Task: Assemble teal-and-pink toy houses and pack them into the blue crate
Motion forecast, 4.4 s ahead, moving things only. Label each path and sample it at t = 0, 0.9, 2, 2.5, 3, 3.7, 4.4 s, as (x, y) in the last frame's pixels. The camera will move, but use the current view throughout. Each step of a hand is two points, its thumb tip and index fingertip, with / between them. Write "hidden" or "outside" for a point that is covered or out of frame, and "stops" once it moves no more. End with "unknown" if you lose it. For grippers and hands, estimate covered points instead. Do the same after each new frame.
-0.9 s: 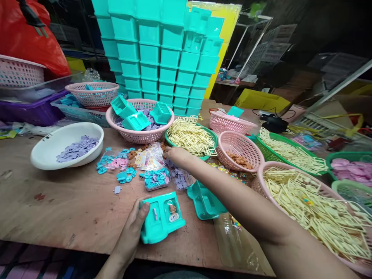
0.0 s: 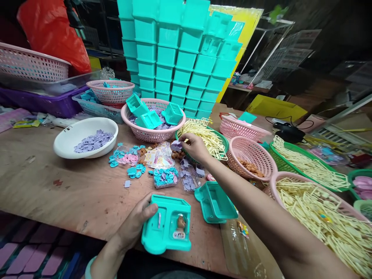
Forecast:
teal toy house: (167, 224) (169, 147) (168, 212) (169, 210) (170, 212) stops
small purple plastic door piece: (177, 145) (197, 135) (179, 223) (174, 223) (181, 232) (181, 233) (182, 235)
left hand: (158, 202)/(166, 197) (162, 130)/(171, 135) (163, 210)/(155, 196) (165, 211)/(156, 198) (174, 228)/(155, 204) (176, 230)/(155, 203) (178, 237)/(155, 206)
right hand: (181, 144)/(178, 144) (199, 132)/(197, 131) (180, 233)/(183, 227) (172, 233)/(176, 225) (178, 238)/(182, 234) (181, 243)/(183, 229) (181, 246)/(182, 230)

